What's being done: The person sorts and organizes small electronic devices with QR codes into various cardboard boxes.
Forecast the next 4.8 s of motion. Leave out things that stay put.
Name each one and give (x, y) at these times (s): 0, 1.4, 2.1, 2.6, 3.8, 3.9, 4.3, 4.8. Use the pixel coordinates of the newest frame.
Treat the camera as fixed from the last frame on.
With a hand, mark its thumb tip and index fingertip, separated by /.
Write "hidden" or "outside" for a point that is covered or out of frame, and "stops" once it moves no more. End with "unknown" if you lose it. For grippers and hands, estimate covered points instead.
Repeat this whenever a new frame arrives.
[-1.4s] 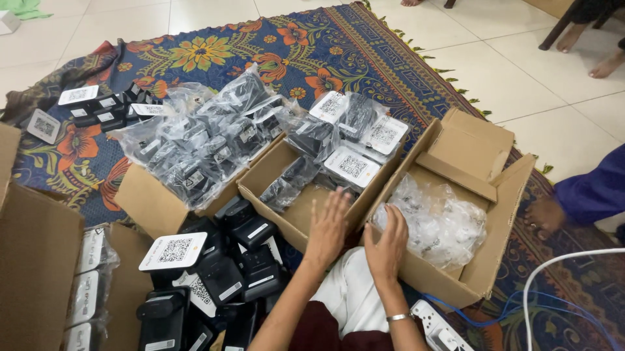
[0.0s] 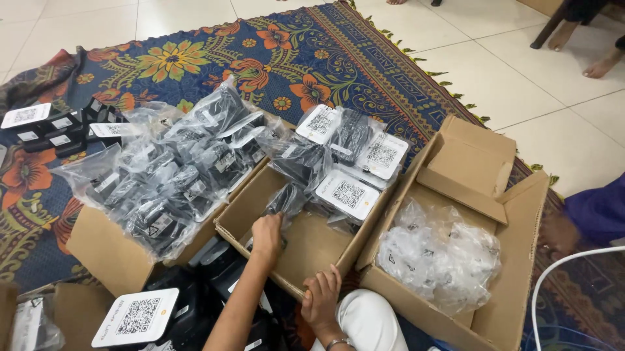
black QR code speaker device: (270, 234) (216, 344) (261, 331) (235, 350) (243, 346) (242, 345) (234, 350) (235, 343)
clear plastic bag: (270, 234) (222, 340) (240, 323) (231, 348) (236, 346) (236, 345) (231, 348) (232, 341)
left hand: (277, 222)/(279, 218) (179, 327)/(186, 318) (113, 339)/(138, 321) outside/(177, 343) outside/(208, 337) outside/(210, 335) (219, 344)/(219, 322) (205, 333)/(212, 320)
right hand: (308, 288)/(307, 284) (282, 322)/(276, 294) (309, 309)/(288, 303) (297, 318)/(280, 308) (285, 329)/(270, 312) (284, 329)/(269, 312) (275, 333)/(261, 316) (278, 325)/(257, 315)

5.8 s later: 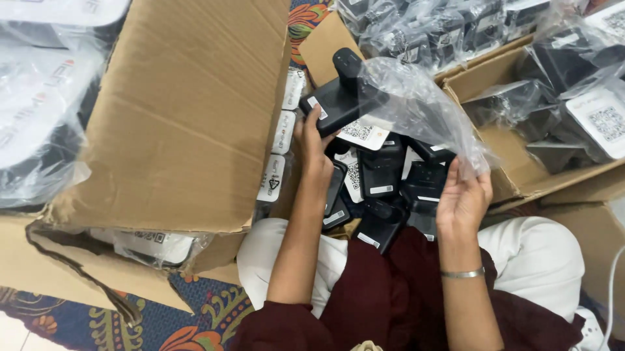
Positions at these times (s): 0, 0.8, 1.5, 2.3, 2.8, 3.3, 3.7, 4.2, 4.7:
black QR code speaker device: (340, 98) (340, 105) (334, 111) stops
black QR code speaker device: (405, 44) (405, 44) (405, 44) (405, 44) (405, 44) (405, 44) (405, 44) (404, 63) (437, 103)
clear plastic bag: (420, 107) (399, 122) (399, 142) (436, 172) (385, 144) (383, 143) (403, 133) (414, 142) (426, 152)
clear plastic bag: (405, 44) (405, 44) (405, 44) (405, 44) (405, 44) (405, 44) (405, 44) (404, 63) (437, 99)
left hand: (317, 108)/(317, 105) (334, 119)/(337, 117) (379, 135)/(386, 109) (439, 182)/(443, 144) (380, 136)/(392, 123) (383, 132)/(388, 130) (386, 123)/(403, 131) (378, 120)/(397, 125) (372, 122)/(382, 125)
right hand: (466, 163)/(473, 151) (427, 172)/(427, 161) (393, 188)/(390, 178) (436, 175)/(436, 169) (386, 186)/(412, 151) (382, 178)/(377, 151) (391, 122)/(400, 129) (388, 83)/(411, 46) (438, 120)/(445, 110)

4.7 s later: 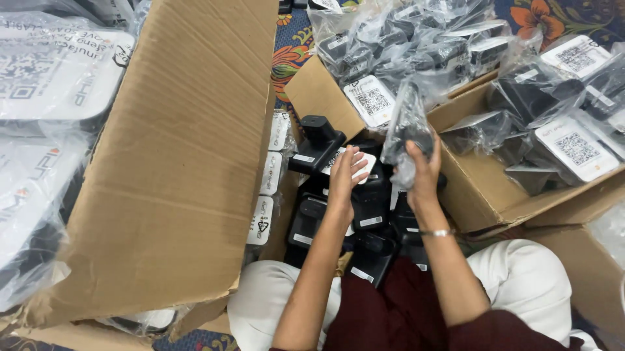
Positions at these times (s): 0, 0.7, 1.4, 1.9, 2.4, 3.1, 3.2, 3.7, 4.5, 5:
black QR code speaker device: (408, 127) (363, 174) (404, 186) (399, 190) (406, 188) (391, 152) (397, 157) (404, 164) stops
clear plastic bag: (403, 174) (405, 232) (424, 242) (427, 241) (451, 227) (481, 230) (479, 230) (455, 235) (424, 227) (529, 230)
clear plastic bag: (408, 123) (360, 170) (402, 181) (405, 191) (453, 204) (473, 189) (476, 189) (462, 209) (465, 216) (612, 235)
left hand: (349, 149)/(360, 150) (339, 146)/(342, 143) (371, 156)/(364, 151) (363, 165)/(362, 173) (380, 172)/(384, 176) (377, 167)/(371, 160) (382, 173)/(377, 164) (433, 188)/(408, 147) (433, 210)/(432, 188) (518, 223)/(522, 209)
right hand: (410, 143)/(416, 133) (439, 195)/(399, 181) (435, 202)/(420, 204) (434, 205)/(420, 203) (476, 199)/(462, 196) (511, 216)/(515, 216) (508, 217)/(513, 216) (479, 212)/(485, 210) (425, 235)/(436, 203) (544, 232)/(560, 224)

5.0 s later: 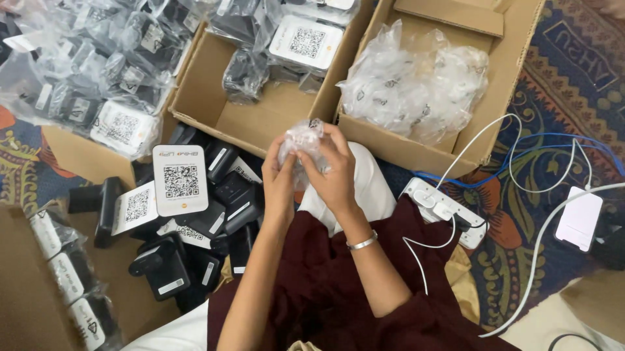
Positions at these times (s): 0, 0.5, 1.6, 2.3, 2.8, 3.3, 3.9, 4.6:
black QR code speaker device: (246, 74) (246, 74) (246, 74) (235, 70) (216, 78) (200, 196) (173, 198) (154, 211)
clear plastic bag: (301, 156) (368, 84) hidden hidden hidden hidden hidden hidden
clear plastic bag: (303, 144) (369, 79) hidden hidden hidden hidden hidden hidden
clear plastic bag: (246, 74) (246, 74) (246, 74) (235, 70) (216, 78) (198, 196) (166, 199) (148, 212)
left hand: (295, 152)/(293, 135) (391, 108)/(400, 78) (386, 120)/(398, 96) (239, 98)/(234, 56) (211, 97)/(204, 65) (173, 202)/(160, 180) (98, 223)/(120, 195) (90, 232)/(100, 222)
right hand: (303, 153)/(305, 138) (375, 132)/(393, 84) (371, 136)/(392, 109) (247, 137)/(242, 137) (253, 134)/(247, 133) (243, 170)/(244, 139) (203, 207)/(205, 174) (174, 241)/(178, 176)

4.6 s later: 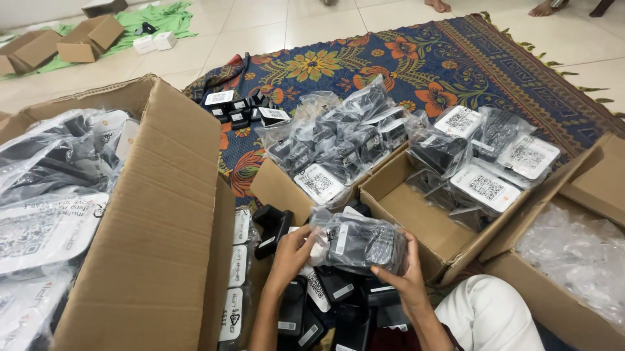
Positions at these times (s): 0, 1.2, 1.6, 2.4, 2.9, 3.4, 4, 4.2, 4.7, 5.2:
black QR code speaker device: (361, 244) (339, 243) (338, 239) (341, 255) (341, 256) (327, 254) (345, 247) (349, 242) (347, 238) (331, 242)
clear plastic bag: (357, 242) (337, 241) (340, 238) (346, 257) (350, 262) (339, 260) (352, 264) (358, 265) (357, 265) (355, 272)
left hand: (315, 234)/(317, 231) (310, 237)/(317, 232) (308, 229)/(314, 230) (318, 230)/(320, 230) (320, 229)/(315, 221) (294, 229)/(312, 223) (353, 247)/(317, 209) (360, 253)/(320, 212) (339, 238)/(342, 238) (310, 231)/(322, 233)
right hand: (373, 271)/(395, 230) (369, 268)/(371, 253) (380, 259)/(385, 261) (375, 267)/(371, 247) (375, 274)/(363, 248) (380, 266)/(363, 253) (375, 261)/(356, 257) (368, 263)/(359, 254) (364, 260)/(383, 238) (354, 270)/(365, 241)

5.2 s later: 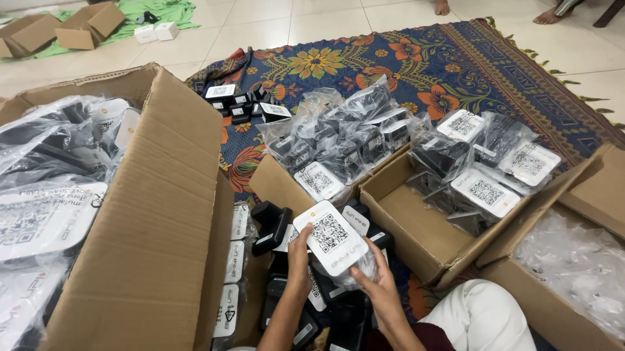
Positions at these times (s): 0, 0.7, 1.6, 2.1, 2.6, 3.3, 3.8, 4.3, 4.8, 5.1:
black QR code speaker device: (330, 239) (285, 226) stops
clear plastic bag: (353, 270) (360, 264) (361, 254) (385, 270) (421, 277) (520, 263) hidden hidden hidden hidden
left hand: (310, 227)/(322, 230) (264, 229)/(275, 223) (298, 233)/(316, 239) (376, 262)/(390, 262) (430, 269)/(432, 274) (543, 262)/(523, 255) (540, 270)/(531, 247) (460, 240)/(461, 219) (427, 243)/(424, 237) (430, 240)/(423, 242)
right hand: (352, 268)/(364, 239) (376, 276)/(364, 267) (385, 272)/(377, 259) (384, 283)/(394, 256) (432, 291)/(417, 256) (500, 265)/(503, 262) (525, 256)/(527, 253) (471, 234)/(475, 223) (434, 229)/(434, 235) (458, 227)/(455, 223)

